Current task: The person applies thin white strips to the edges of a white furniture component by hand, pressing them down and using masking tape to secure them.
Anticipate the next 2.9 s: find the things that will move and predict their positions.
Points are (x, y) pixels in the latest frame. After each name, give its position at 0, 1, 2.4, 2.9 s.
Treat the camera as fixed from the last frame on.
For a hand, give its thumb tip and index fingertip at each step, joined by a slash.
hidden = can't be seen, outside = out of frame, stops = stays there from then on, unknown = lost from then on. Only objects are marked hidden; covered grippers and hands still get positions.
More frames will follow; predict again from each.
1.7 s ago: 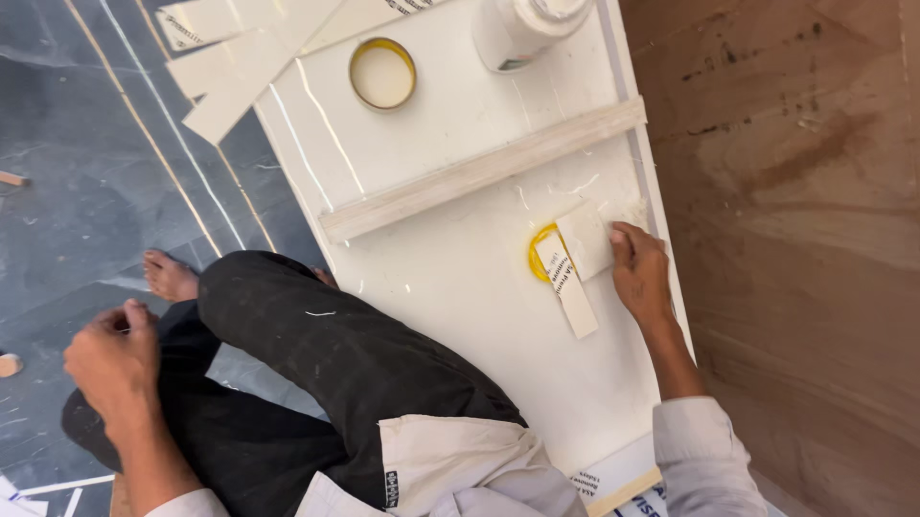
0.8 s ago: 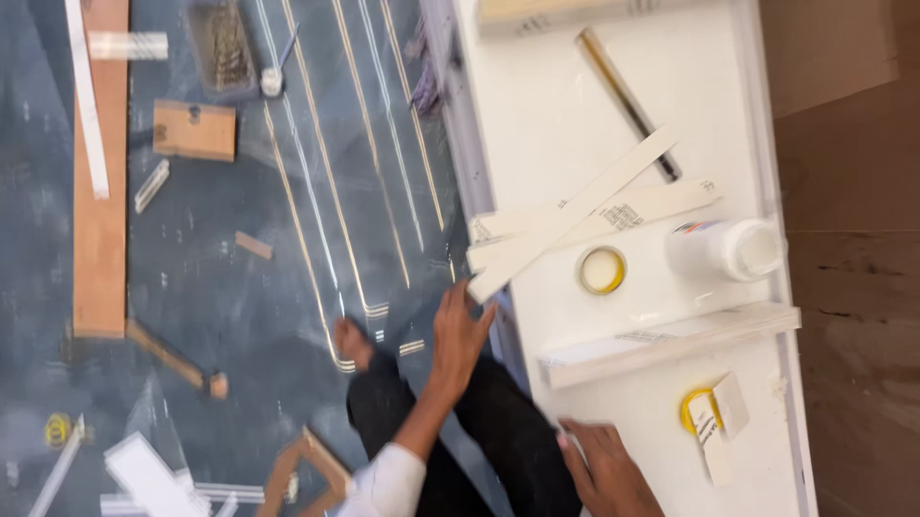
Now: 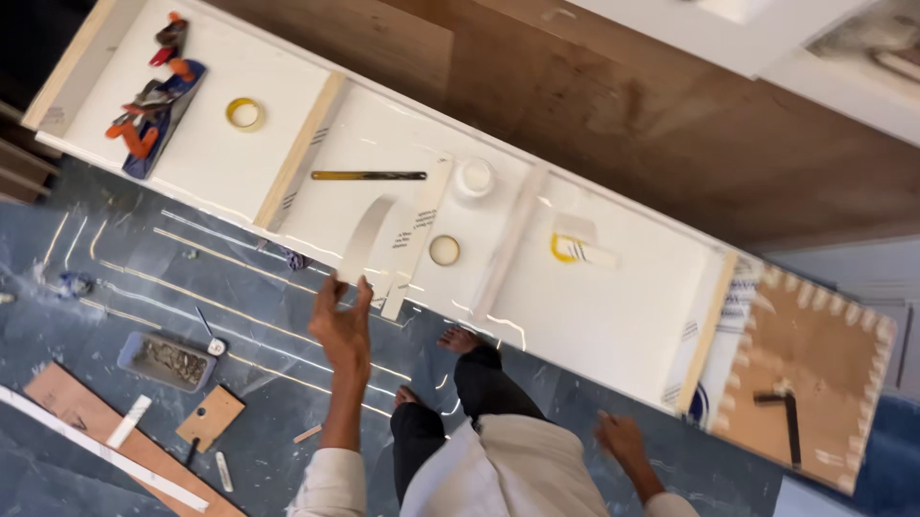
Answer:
long white laminate strip: (365, 240) (745, 445) (617, 203) (585, 218)
left hand: (364, 283)/(337, 275) (552, 412)/(551, 391) (516, 298)/(514, 290) (551, 286)/(535, 267)
right hand: (593, 400)/(591, 426) (704, 439)/(702, 408) (576, 236)/(586, 244) (565, 233)/(575, 245)

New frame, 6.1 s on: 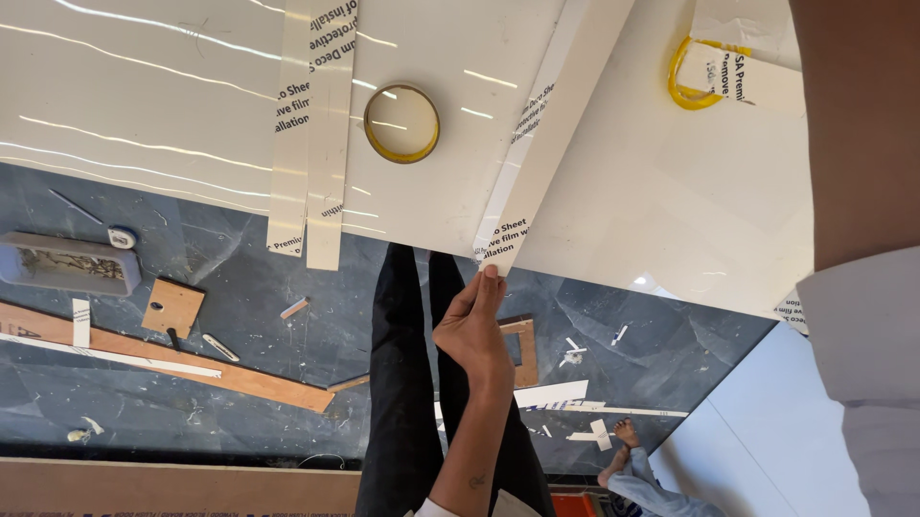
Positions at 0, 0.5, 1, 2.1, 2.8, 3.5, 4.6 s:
long white laminate strip: (555, 118) (548, 144) (553, 172) (561, 97) (567, 90) (569, 114) (572, 124)
left hand: (490, 269)/(489, 268) (493, 279)/(486, 280) (498, 284)/(489, 286) (487, 281)/(480, 288) (489, 283)/(477, 289) (483, 302)/(466, 286) outside

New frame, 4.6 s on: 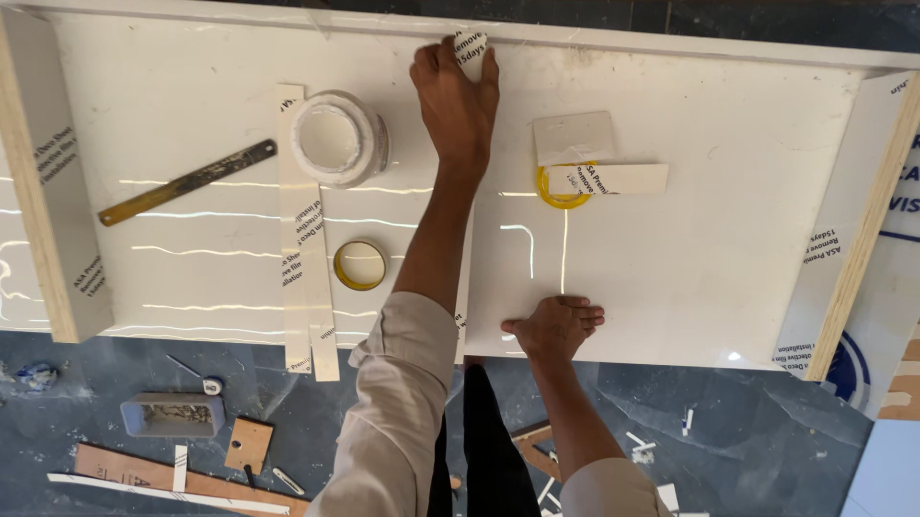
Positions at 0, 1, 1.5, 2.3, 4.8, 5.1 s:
long white laminate strip: (467, 223) (448, 189) (451, 247) (458, 290) hidden hidden
left hand: (490, 55)/(448, 36) (462, 326)/(427, 307) (459, 352)/(424, 334) (455, 354)/(440, 336) unknown
right hand: (502, 326)/(592, 299) (494, 310)/(584, 279) (498, 311)/(586, 280) (511, 303)/(595, 274) (502, 308)/(590, 279) (503, 309)/(592, 279)

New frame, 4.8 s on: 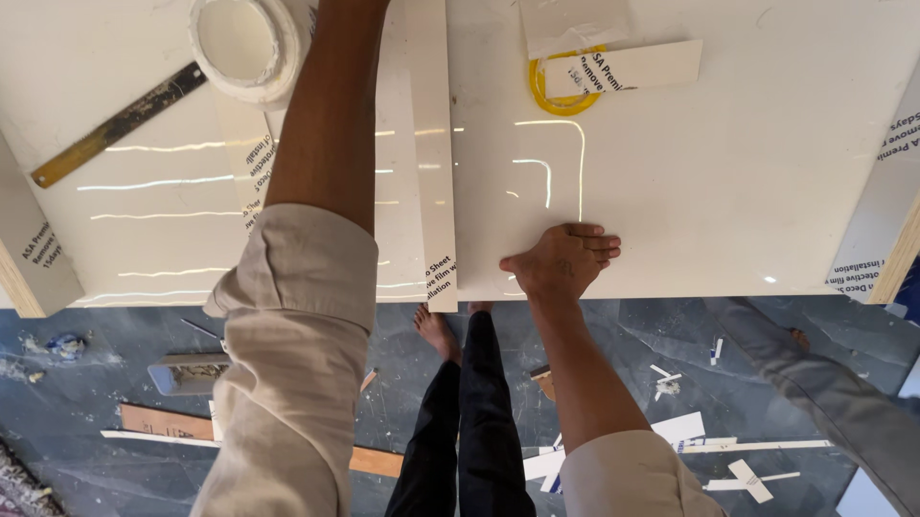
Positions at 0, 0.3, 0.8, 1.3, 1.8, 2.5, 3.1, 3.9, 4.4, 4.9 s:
masking tape roll with yellow core: (320, 211) (320, 211) (320, 211) (320, 211) (320, 211) (320, 211) (324, 217) (432, 441) (412, 464) (404, 511)
right hand: (505, 267)/(607, 227) (505, 268)/(608, 227) (502, 259)/(602, 228) (504, 258)/(610, 227) (498, 268)/(603, 228) (619, 376)/(645, 354) (551, 453)/(551, 478) (486, 410)/(456, 411) (484, 451)/(463, 444) outside/(442, 478)

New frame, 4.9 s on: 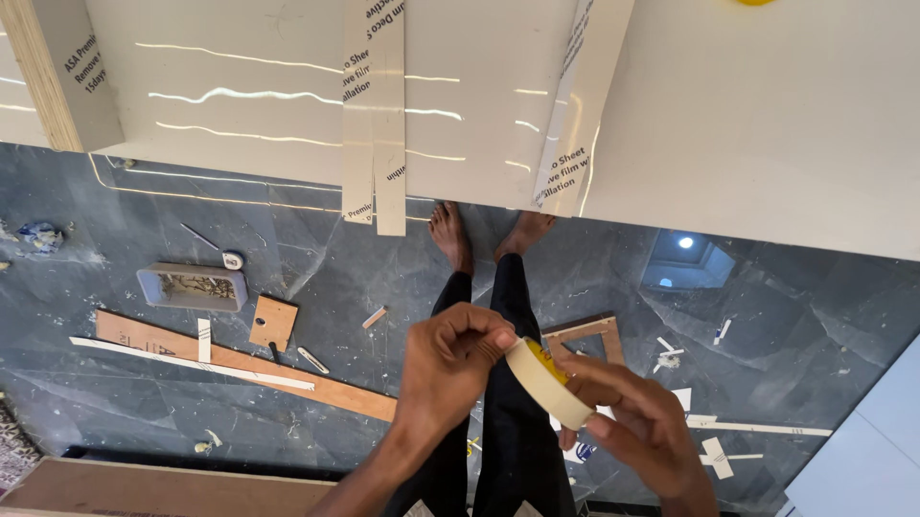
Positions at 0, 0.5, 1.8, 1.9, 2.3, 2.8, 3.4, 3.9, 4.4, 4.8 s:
masking tape roll with yellow core: (549, 383) (598, 357) (716, 184) stops
torn piece of masking tape: hidden (537, 367) (573, 319) (573, 322) (545, 325) (541, 338) (523, 382) (521, 390) (527, 396) (540, 386)
left hand: (506, 331)/(503, 330) (517, 382)/(489, 357) (552, 346)/(506, 305) (550, 348)/(508, 309) (536, 348)/(505, 322) (510, 343)/(507, 341) (491, 383)/(489, 379) (487, 398)/(477, 393) (482, 393)/(474, 389) (488, 370)/(482, 365)
right hand: (583, 421)/(567, 367) (568, 370)/(568, 353) (666, 228)/(699, 199) (617, 280)/(610, 253) (567, 317)/(560, 311) (573, 336)/(567, 329) (569, 370)/(560, 366) (587, 372)/(562, 351) (564, 385)/(550, 376) (579, 373)/(567, 364)

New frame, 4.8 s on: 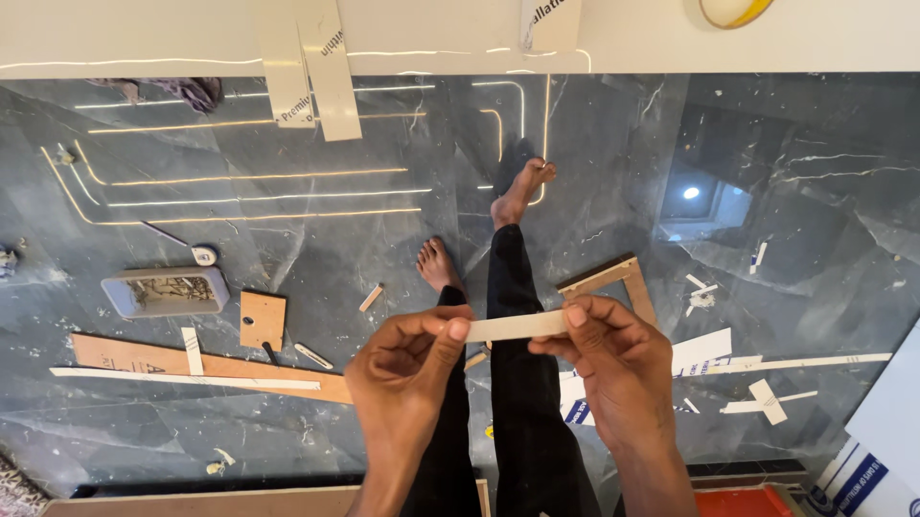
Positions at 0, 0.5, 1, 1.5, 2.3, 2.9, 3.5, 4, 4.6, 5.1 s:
masking tape roll with yellow core: (735, 10) (735, 10) (735, 10) (735, 10) (735, 10) (735, 10) (735, 10) outside outside outside
torn piece of masking tape: (516, 327) (569, 107) outside outside outside outside (562, 9) (562, 9) hidden hidden
left hand: (457, 323)/(451, 319) (523, 126)/(509, 126) outside/(503, 15) outside/(516, 7) outside/(517, 2) outside/(530, 11) (501, 15)/(475, 43) (540, 89)/(470, 59) (613, 59)/(600, 48) outside
right hand: (576, 312)/(561, 304) (602, 132)/(613, 110) outside outside outside outside/(597, 11) (563, 65)/(554, 115) (657, 89)/(683, 41) (686, 143)/(687, 69) outside

